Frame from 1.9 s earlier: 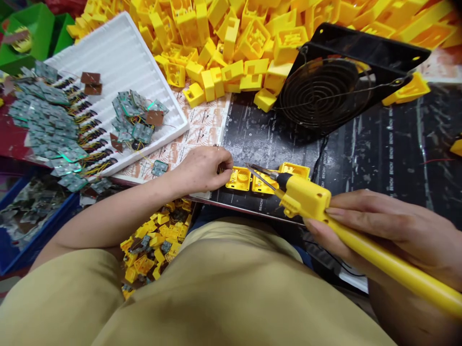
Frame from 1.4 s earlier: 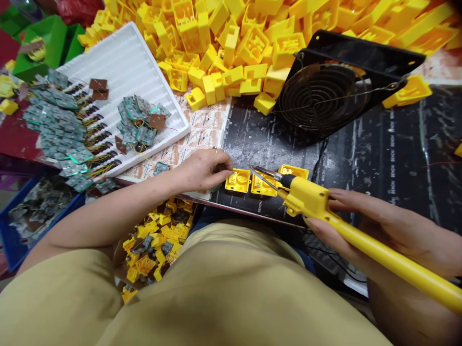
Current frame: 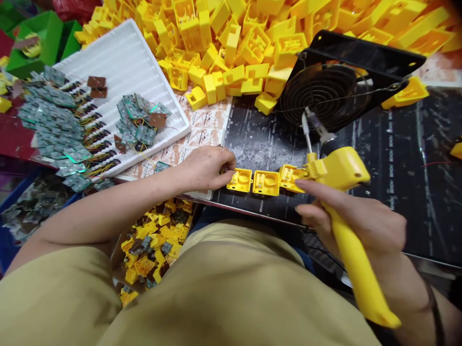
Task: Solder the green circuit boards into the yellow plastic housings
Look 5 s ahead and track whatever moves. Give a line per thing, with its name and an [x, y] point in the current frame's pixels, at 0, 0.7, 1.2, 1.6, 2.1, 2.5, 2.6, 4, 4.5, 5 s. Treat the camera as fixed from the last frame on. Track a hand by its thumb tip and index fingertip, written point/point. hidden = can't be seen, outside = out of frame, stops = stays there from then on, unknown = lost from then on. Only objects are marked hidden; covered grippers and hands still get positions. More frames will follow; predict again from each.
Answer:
yellow soldering gun: [339, 171] [274, 149] [281, 182] [288, 212] [311, 209] [356, 194] [358, 189] [286, 160] [326, 170] [318, 201]
yellow plastic housing: [240, 180] [241, 179] [243, 180] [244, 179] [243, 181] [243, 180] [243, 181] [227, 157] [229, 155] [229, 152]
yellow plastic housing: [266, 183] [266, 183] [266, 183] [266, 183] [266, 183] [266, 183] [266, 183] [253, 187] [239, 183] [239, 183]
yellow plastic housing: [292, 178] [292, 178] [292, 178] [292, 178] [292, 178] [292, 178] [292, 178] hidden [283, 188] [292, 186]
green circuit board with wires: hidden hidden hidden [212, 191] [212, 192] [211, 191] [211, 192] [158, 167] hidden hidden
left hand: [227, 172]/[228, 173] [230, 174]/[227, 178] [226, 179]/[225, 181] [228, 180]/[225, 181] [229, 180]/[225, 181] [227, 179]/[225, 181] [226, 177]/[225, 181] [143, 161]/[153, 158] [217, 170]/[223, 171] [226, 170]/[227, 172]
right hand: [294, 210]/[300, 186] [244, 189]/[249, 173] unknown

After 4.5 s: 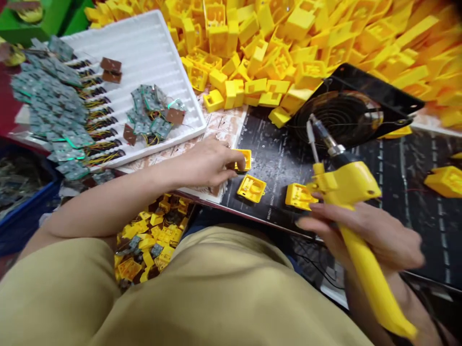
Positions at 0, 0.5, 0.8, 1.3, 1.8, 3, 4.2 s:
yellow soldering gun: [349, 185] [337, 212] [308, 216] [303, 219] [314, 221] [368, 209] [309, 227]
left hand: [232, 173]/[237, 175] [239, 174]/[238, 176] [242, 174]/[238, 175] [245, 174]/[237, 176] [245, 174]/[237, 177] [245, 182]/[245, 175] [243, 181]/[235, 185]
right hand: [296, 215]/[304, 206] [342, 226]/[372, 203] [313, 235]/[327, 225] [315, 240]/[322, 243] [328, 241]/[325, 243] [333, 243]/[358, 205] [310, 249]/[314, 224]

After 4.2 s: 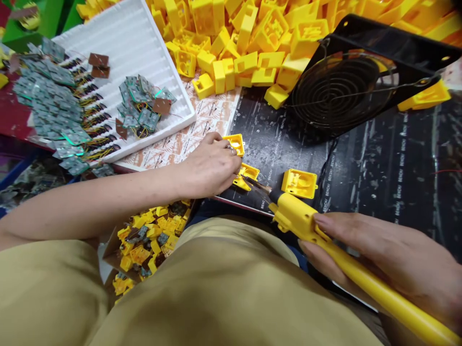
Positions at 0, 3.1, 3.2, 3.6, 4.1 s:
yellow soldering gun: [295, 215] [316, 166] [311, 167] [313, 160] [314, 160]
yellow plastic housing: [300, 184] [287, 183] [281, 184] [279, 179] [280, 177]
yellow plastic housing: [224, 75] [224, 75] [224, 75] [238, 78] [264, 114]
left hand: [233, 170]/[226, 175] [191, 163]/[195, 140] [200, 151]/[205, 127] [227, 113]/[228, 119] [257, 145]/[264, 108]
right hand: [296, 238]/[301, 211] [291, 195]/[289, 186] [285, 194]/[283, 184] [277, 189]/[277, 178] [271, 189]/[281, 174]

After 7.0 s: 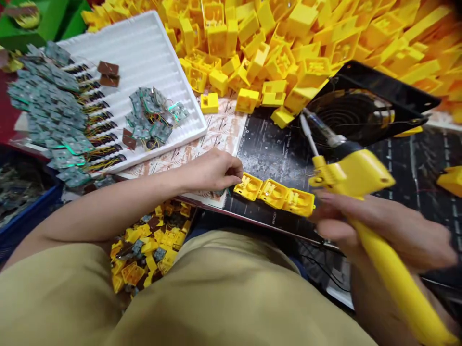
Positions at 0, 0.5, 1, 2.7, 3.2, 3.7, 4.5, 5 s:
yellow soldering gun: [355, 175] [321, 202] [294, 224] hidden [304, 216] [305, 217] [325, 209] [314, 182]
left hand: [233, 181]/[236, 184] [232, 184]/[233, 189] [234, 183]/[233, 188] [239, 176]/[238, 178] [242, 174]/[236, 177] [241, 177]/[238, 178] [240, 177]/[235, 182] [241, 173]/[241, 175]

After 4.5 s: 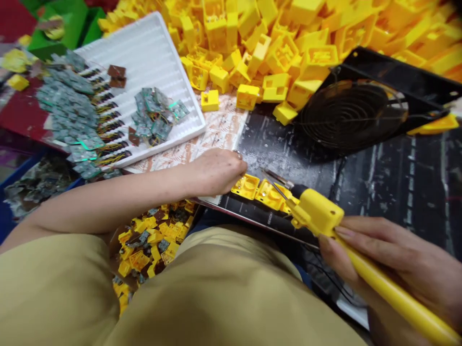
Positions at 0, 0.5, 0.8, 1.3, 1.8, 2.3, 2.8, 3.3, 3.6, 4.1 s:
yellow soldering gun: [318, 212] [312, 184] [306, 177] [297, 167] [305, 170] [299, 161] [385, 218] [323, 224] [311, 219] [342, 219]
yellow plastic housing: [296, 206] [294, 207] [286, 203] [276, 197] [282, 202] [289, 201] [296, 200] stops
yellow plastic housing: [272, 195] [272, 195] [272, 195] [272, 195] [272, 195] [263, 185] stops
yellow plastic housing: [245, 186] [248, 189] [237, 179] [237, 179] [237, 179] [237, 179] [237, 179] hidden hidden hidden
green circuit board with wires: [178, 110] [178, 110] [192, 110] [228, 111] [223, 174] [231, 150] hidden hidden hidden hidden
left hand: [238, 176]/[233, 180] [238, 172]/[240, 174] [180, 107]/[181, 98] [236, 102]/[243, 95] [231, 162]/[234, 158] [261, 136]/[263, 145] [249, 176]/[247, 180] [251, 170]/[251, 173] stops
right hand: [327, 239]/[333, 245] [290, 213]/[284, 205] unknown

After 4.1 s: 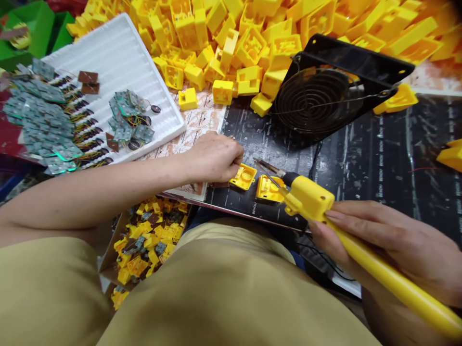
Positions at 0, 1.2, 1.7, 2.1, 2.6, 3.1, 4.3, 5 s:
yellow soldering gun: [309, 199] [263, 146] [300, 173] [293, 187] [281, 208] [301, 209] [289, 170] [285, 165]
yellow plastic housing: [271, 188] hidden [267, 187] [269, 187] [269, 187] [269, 187] [262, 191] [257, 183]
yellow plastic housing: [188, 99] [188, 99] [188, 99] [188, 99] [188, 99] [188, 99] [188, 99] [227, 178]
left hand: [232, 165]/[230, 168] [211, 179]/[217, 176] [223, 160]/[224, 164] [228, 170]/[225, 175] [230, 169]/[223, 175] [231, 170]/[223, 174] [181, 172]/[180, 156] [224, 161]/[222, 161]
right hand: [315, 222]/[315, 211] [241, 184]/[239, 167] [270, 203]/[272, 196] unknown

